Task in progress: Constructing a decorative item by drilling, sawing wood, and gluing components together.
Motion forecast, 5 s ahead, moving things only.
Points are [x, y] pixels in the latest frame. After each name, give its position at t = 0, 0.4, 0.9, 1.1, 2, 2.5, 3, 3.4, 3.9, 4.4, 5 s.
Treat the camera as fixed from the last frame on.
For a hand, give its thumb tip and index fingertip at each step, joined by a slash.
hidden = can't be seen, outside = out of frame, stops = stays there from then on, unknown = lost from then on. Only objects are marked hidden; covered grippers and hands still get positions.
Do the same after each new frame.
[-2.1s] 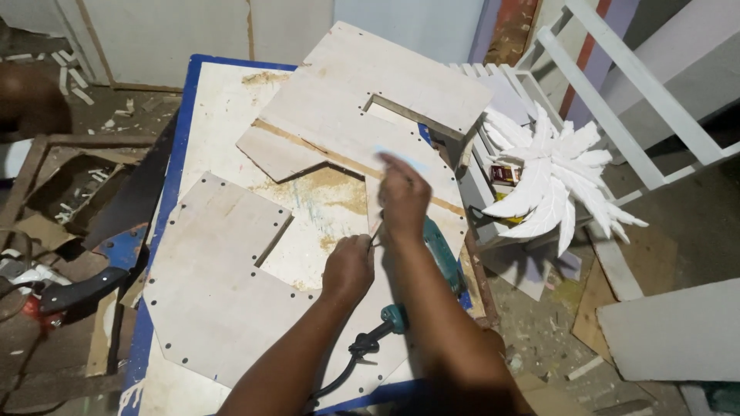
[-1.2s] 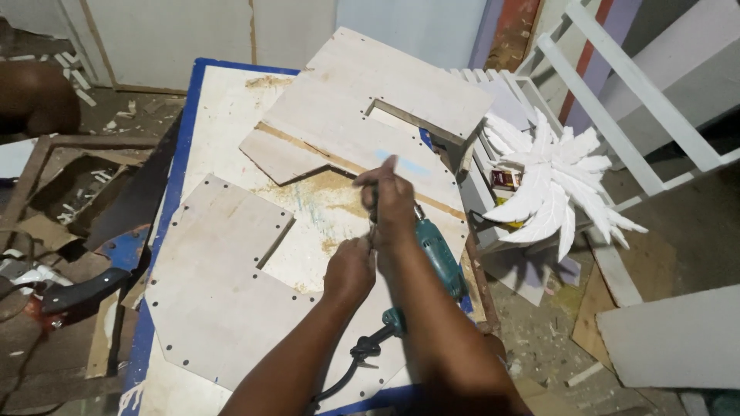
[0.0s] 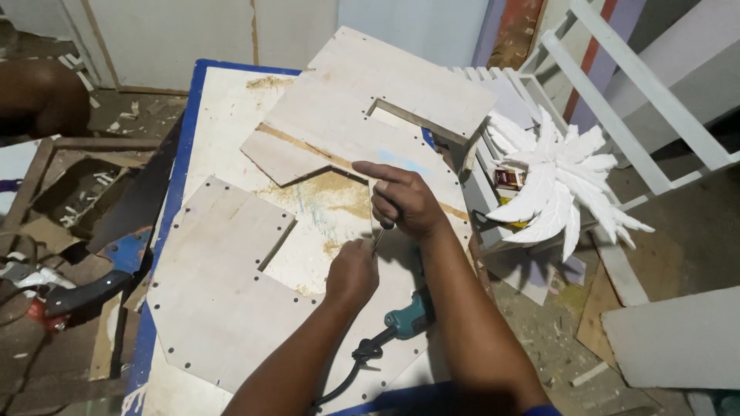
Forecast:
right hand: [380, 188]/[359, 166] [380, 181]/[364, 157] [406, 179]/[398, 154] [374, 189]/[355, 176] [364, 196]/[340, 179] [380, 182]/[364, 172] [381, 188]/[366, 173] [363, 188]/[348, 182] [391, 180]/[385, 159] [372, 180]/[351, 176] [370, 183]/[366, 210]

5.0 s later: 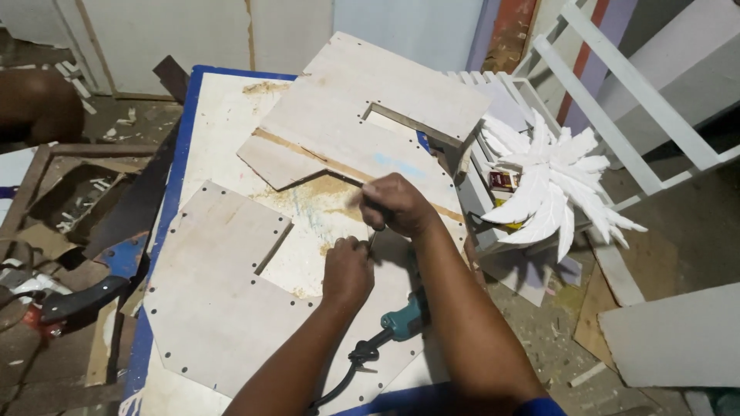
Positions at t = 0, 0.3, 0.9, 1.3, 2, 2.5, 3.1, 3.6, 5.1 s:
right hand: [365, 185]/[361, 212] [386, 169]/[372, 165] [366, 176]/[351, 169] [386, 163]/[365, 170] [381, 170]/[366, 170] [375, 175]/[362, 174] [370, 178]/[352, 173] [386, 169]/[376, 161] [374, 172]/[363, 161]

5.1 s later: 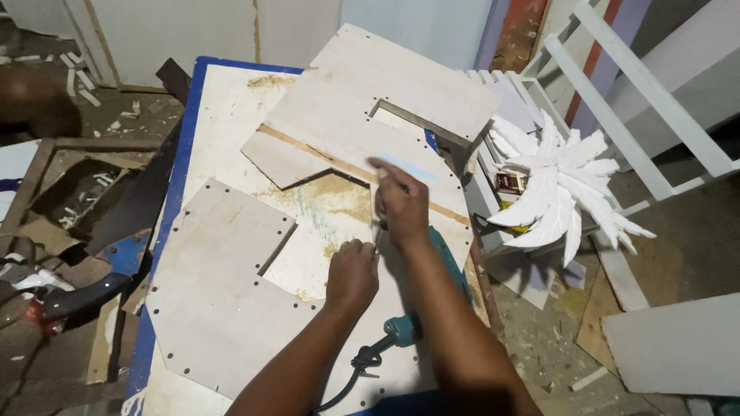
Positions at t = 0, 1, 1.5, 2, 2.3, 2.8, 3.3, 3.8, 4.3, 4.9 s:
green-handled screwdriver: [382, 226] [390, 231] [392, 227] [385, 230] [384, 233] [391, 223] [397, 230] [395, 226] [382, 236] [384, 235]
right hand: [382, 173]/[370, 162] [409, 177]/[397, 164] [395, 184]/[381, 167] [367, 191]/[358, 201] [369, 195]/[356, 177] [393, 179]/[367, 191] [408, 183]/[396, 167] [389, 189]/[373, 174] [372, 196]/[353, 183] [363, 205]/[349, 195]

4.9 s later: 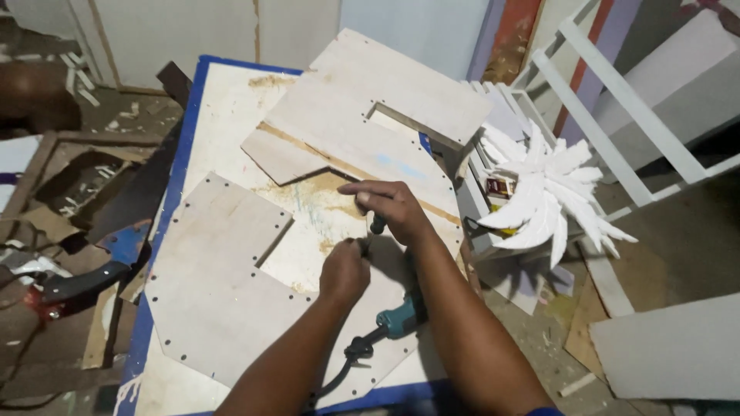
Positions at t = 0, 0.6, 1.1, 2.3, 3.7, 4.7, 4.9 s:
green-handled screwdriver: [377, 224] [371, 234] [387, 233] [479, 304] hidden [477, 313] [477, 313]
teal electric drill: [402, 317] [402, 317] [402, 317] [402, 317] [474, 325] [416, 299] [331, 261]
left hand: [361, 258]/[361, 253] [360, 257]/[364, 250] [370, 260]/[365, 228] [340, 294]/[354, 287] [362, 365]/[359, 308] outside/[395, 393] [318, 358]/[296, 309]
right hand: [358, 195]/[345, 187] [365, 193]/[350, 176] [380, 213]/[376, 199] [478, 313]/[484, 295] [458, 321]/[489, 286] [397, 309]/[434, 250] [311, 286]/[345, 219]

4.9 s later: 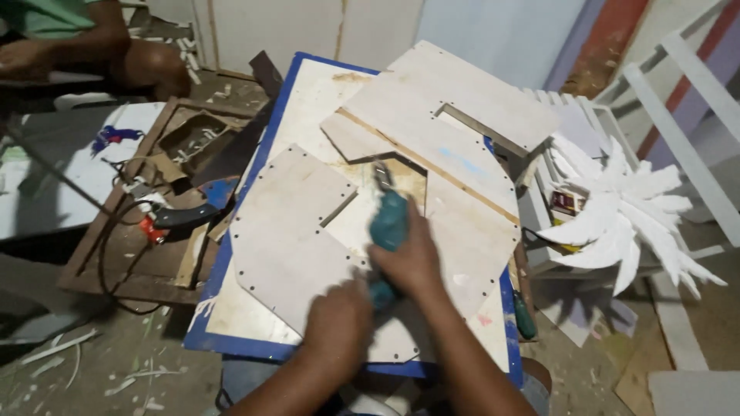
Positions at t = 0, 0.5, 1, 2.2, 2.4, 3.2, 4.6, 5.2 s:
teal electric drill: [388, 235] [276, 233] [303, 245] [329, 256] [327, 260] [327, 260] [330, 253] [207, 210]
hand saw with blue and black handle: [229, 170] [229, 170] [233, 165] [510, 281] [494, 288] [486, 283] [453, 272] [454, 276]
flat wooden stick: [222, 225] [222, 225] [222, 225] [222, 225] [222, 225] [232, 145] [474, 319] [472, 318]
left hand: [365, 317]/[353, 269] [256, 315]/[245, 261] [210, 217]/[201, 181] [351, 306]/[318, 269] [223, 238]/[210, 223] [212, 181]/[212, 178] [327, 308]/[305, 280] [157, 255]/[164, 197]
right hand: [371, 248]/[409, 195] [254, 239]/[297, 185] [291, 248]/[325, 195] [487, 320]/[482, 315] [479, 329]/[477, 325] [472, 326]/[466, 319] [453, 310]/[441, 319] [449, 311]/[446, 315]

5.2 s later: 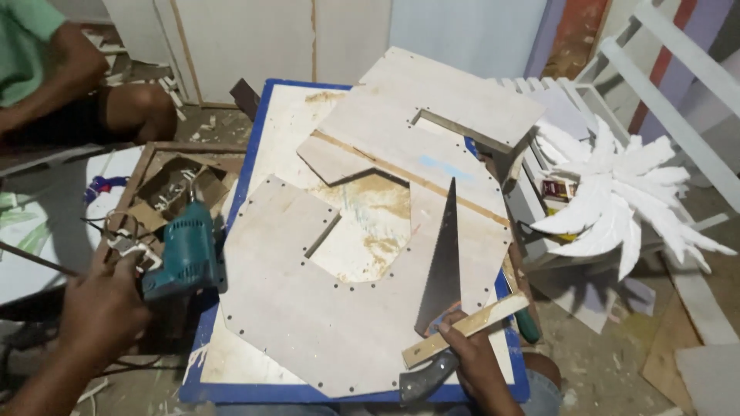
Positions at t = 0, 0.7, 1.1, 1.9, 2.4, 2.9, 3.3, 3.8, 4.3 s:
plywood number 5 cutout: [410, 177] [410, 177] [410, 177] [416, 180] [416, 174] [432, 155] [391, 173] [282, 120] [272, 131]
teal electric drill: [188, 254] [187, 274] [181, 276] [185, 279] [185, 279] [185, 279] hidden hidden hidden
hand saw with blue and black handle: [442, 289] [440, 285] [442, 278] [522, 312] [521, 312] [522, 312] [508, 293] [459, 267] [465, 272]
flat wooden stick: [466, 329] [462, 328] [465, 327] [544, 369] [536, 361] [536, 364] [522, 347] [479, 299] [549, 260]
left hand: [140, 309]/[140, 250] [151, 331]/[150, 280] [154, 325]/[156, 288] [419, 253]/[405, 248] [418, 211]/[408, 221] [435, 150]/[413, 165] [410, 95]/[424, 118] [354, 95]/[356, 115] [354, 94]/[364, 121]
right hand: [442, 324]/[439, 329] [440, 324]/[441, 330] [441, 324]/[442, 330] [521, 358]/[515, 361] [511, 350]/[507, 355] [508, 352]/[492, 360] [489, 339]/[483, 340] [456, 295]/[449, 302] [506, 249]/[515, 248]

